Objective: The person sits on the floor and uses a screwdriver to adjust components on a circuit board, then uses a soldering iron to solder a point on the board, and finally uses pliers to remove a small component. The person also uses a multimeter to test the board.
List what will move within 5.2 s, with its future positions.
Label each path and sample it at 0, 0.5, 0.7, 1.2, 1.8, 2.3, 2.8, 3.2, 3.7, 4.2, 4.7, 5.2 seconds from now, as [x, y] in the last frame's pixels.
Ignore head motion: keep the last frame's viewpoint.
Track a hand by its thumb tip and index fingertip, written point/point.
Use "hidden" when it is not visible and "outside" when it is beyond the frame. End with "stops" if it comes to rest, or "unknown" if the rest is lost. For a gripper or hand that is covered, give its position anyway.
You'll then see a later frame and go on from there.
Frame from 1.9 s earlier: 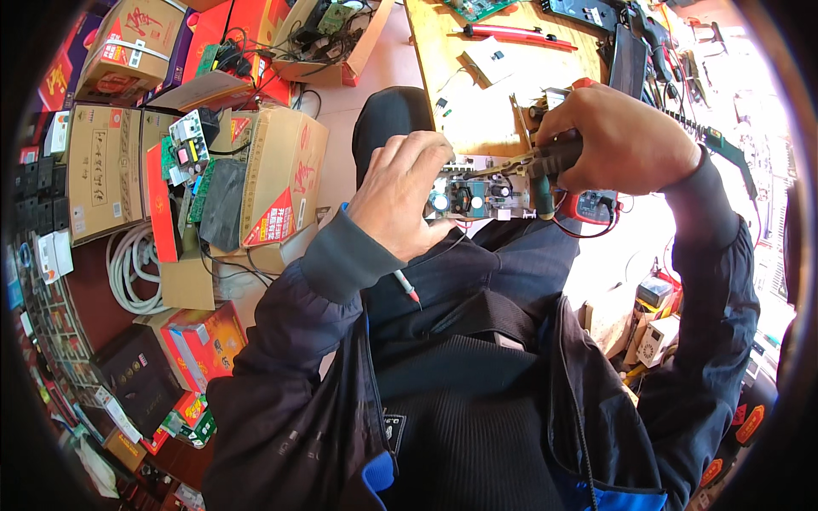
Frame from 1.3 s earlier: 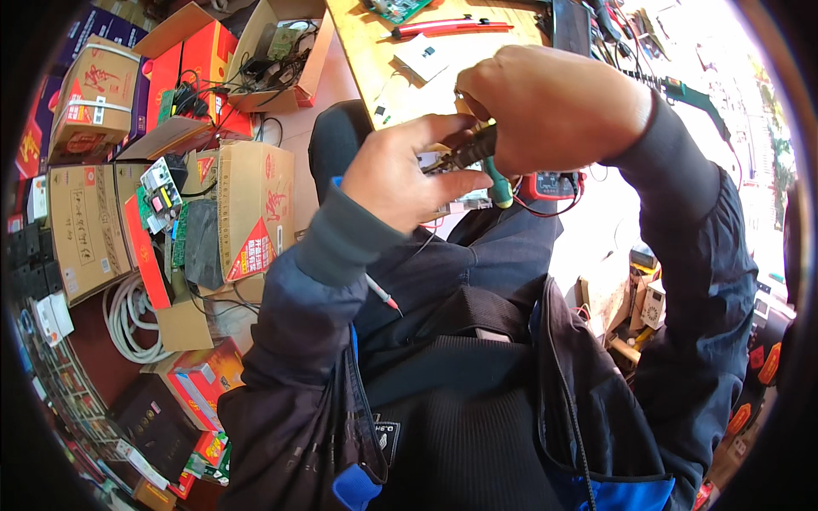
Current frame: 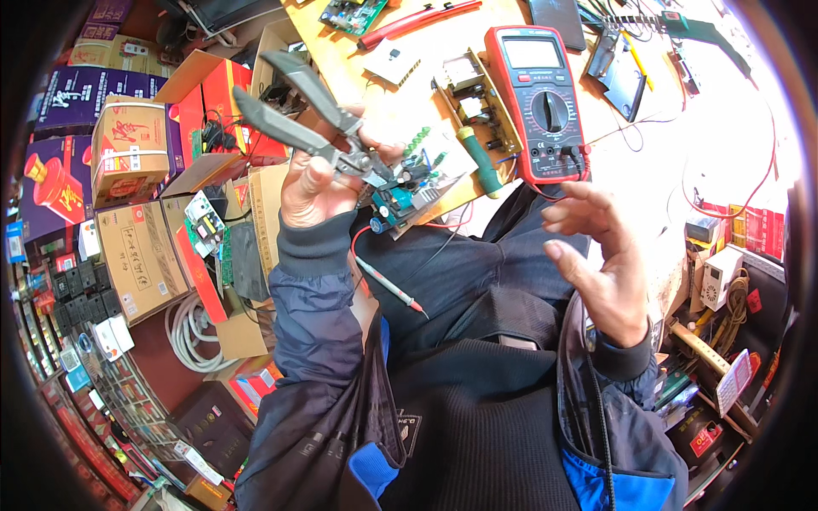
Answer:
green and white circuit board: [412, 185] [388, 175] [379, 181] [374, 191] [306, 217] [279, 256] [282, 254] [292, 271] [301, 252] [304, 249] [308, 242] [365, 189]
grey-handled wire stripper pliers: [330, 137] [295, 148] [285, 155] [284, 175] [216, 215] [180, 232] [191, 231] [197, 242] [215, 233] [217, 232] [225, 230] [275, 186]
green soldering gun: [697, 31] [697, 31] [697, 31] [715, 28] [658, 246] [521, 252] [502, 265] [497, 268] [492, 261] [491, 261] [491, 260] [518, 225]
left hand: [307, 170]/[356, 107] [261, 177]/[306, 111] [251, 188]/[293, 117] [254, 205]/[295, 135] [226, 233]/[231, 181] [210, 265]/[202, 213] [228, 262]/[216, 213] [223, 258]/[213, 230] [233, 273]/[218, 212] [233, 270]/[222, 216] [231, 262]/[224, 208] [241, 225]/[257, 153]
right hand: [547, 249]/[567, 187] [651, 173]/[655, 148] [695, 60]/[689, 56] [709, 18]/[698, 12] [678, 232]/[681, 195] [538, 259]/[539, 221] [519, 278]/[523, 245] [517, 279]/[522, 248] [511, 272]/[514, 243] [513, 271]/[515, 243] [512, 269]/[517, 242] [540, 236]/[541, 213]

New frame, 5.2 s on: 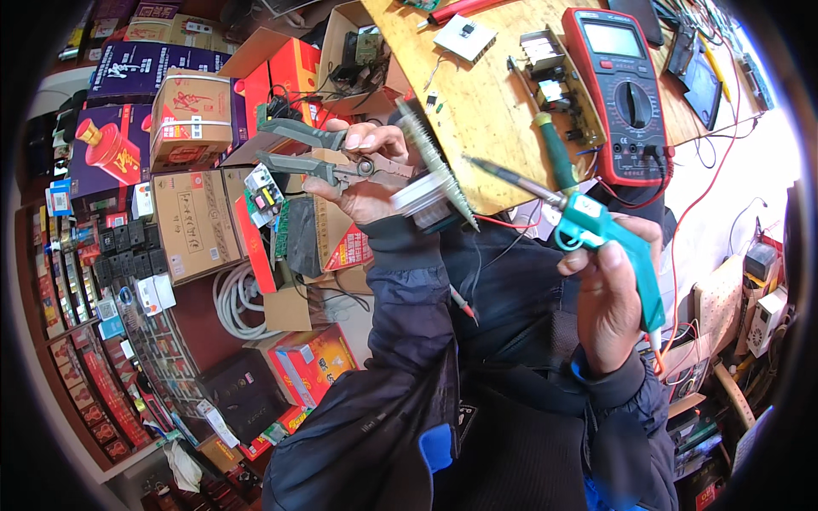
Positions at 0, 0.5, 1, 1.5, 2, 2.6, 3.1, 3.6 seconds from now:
green and white circuit board: [432, 170] [485, 147] stops
grey-handled wire stripper pliers: [335, 158] [351, 132] [284, 180] [330, 155] [330, 152] [361, 159] [522, 284] [551, 292]
green soldering gun: [596, 227] [699, 251] hidden hidden hidden hidden hidden hidden
left hand: [296, 196]/[318, 123] [300, 174]/[344, 90] [244, 221]/[281, 126] [277, 186]/[325, 105] [276, 186]/[329, 108] [291, 191]/[371, 109] [443, 249]/[538, 248] [474, 256]/[582, 268]
right hand: [615, 244]/[618, 219] [706, 289]/[717, 251] unknown

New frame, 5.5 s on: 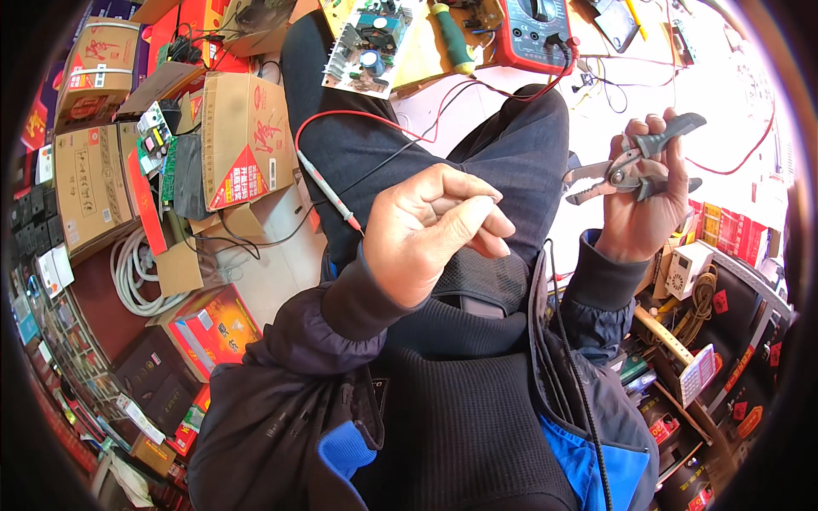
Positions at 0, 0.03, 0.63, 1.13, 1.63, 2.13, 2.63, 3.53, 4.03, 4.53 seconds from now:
green and white circuit board: [371, 45] [371, 45] [371, 45] [371, 45] [371, 45] [371, 45] [371, 45] [371, 45] [379, 31] [334, 35]
grey-handled wire stripper pliers: [636, 166] [636, 168] [702, 111] hidden outside outside outside stops
small component with thin wire leads: hidden hidden hidden [400, 124] [378, 126] [380, 130] [384, 126] [446, 135] [482, 168] [468, 135]
left hand: [478, 200]/[493, 197] [478, 201]/[493, 196] [429, 180]/[441, 176] [379, 154]/[395, 150] [345, 151]/[366, 142] [325, 138]/[345, 124] [331, 129]/[353, 115] [436, 145]/[443, 145] [394, 53]/[342, 21] [286, 64]/[322, 21]
right hand: [682, 155]/[661, 108] [682, 158]/[663, 112] [744, 124]/[720, 75] unknown

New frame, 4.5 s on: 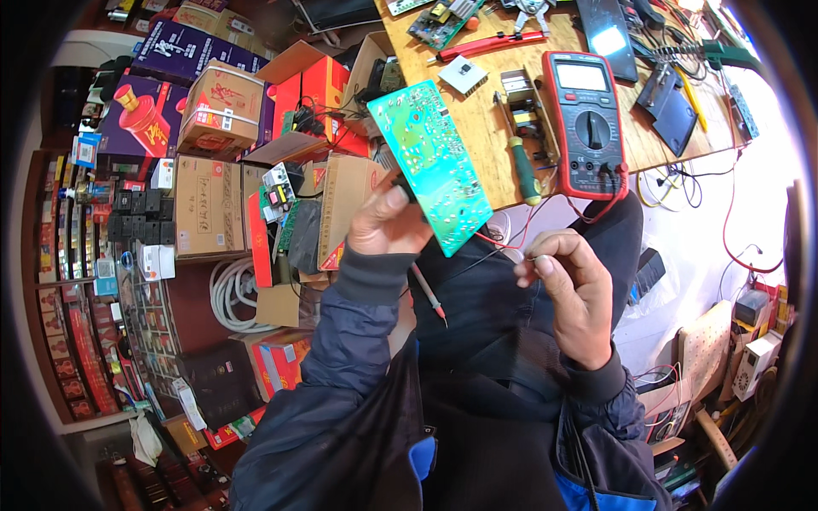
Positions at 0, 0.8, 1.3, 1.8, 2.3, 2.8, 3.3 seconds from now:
green and white circuit board: [431, 164] [459, 174] [461, 181] [453, 182] [450, 178] [456, 201] [471, 212]
small component with thin wire leads: [527, 259] [502, 261] [521, 253] [522, 250] [494, 253] hidden hidden
left hand: [393, 192]/[422, 148] [465, 208]/[440, 184] [454, 218]/[437, 183] [441, 228]/[431, 190] [443, 218]/[422, 182] [459, 251]/[449, 189] [432, 239]/[437, 197]
right hand: [542, 260]/[534, 257] [519, 259]/[508, 251] [535, 250]/[526, 249] [535, 249]/[531, 240] [510, 264]/[512, 254] [505, 248]/[503, 240] [519, 242]/[519, 237]

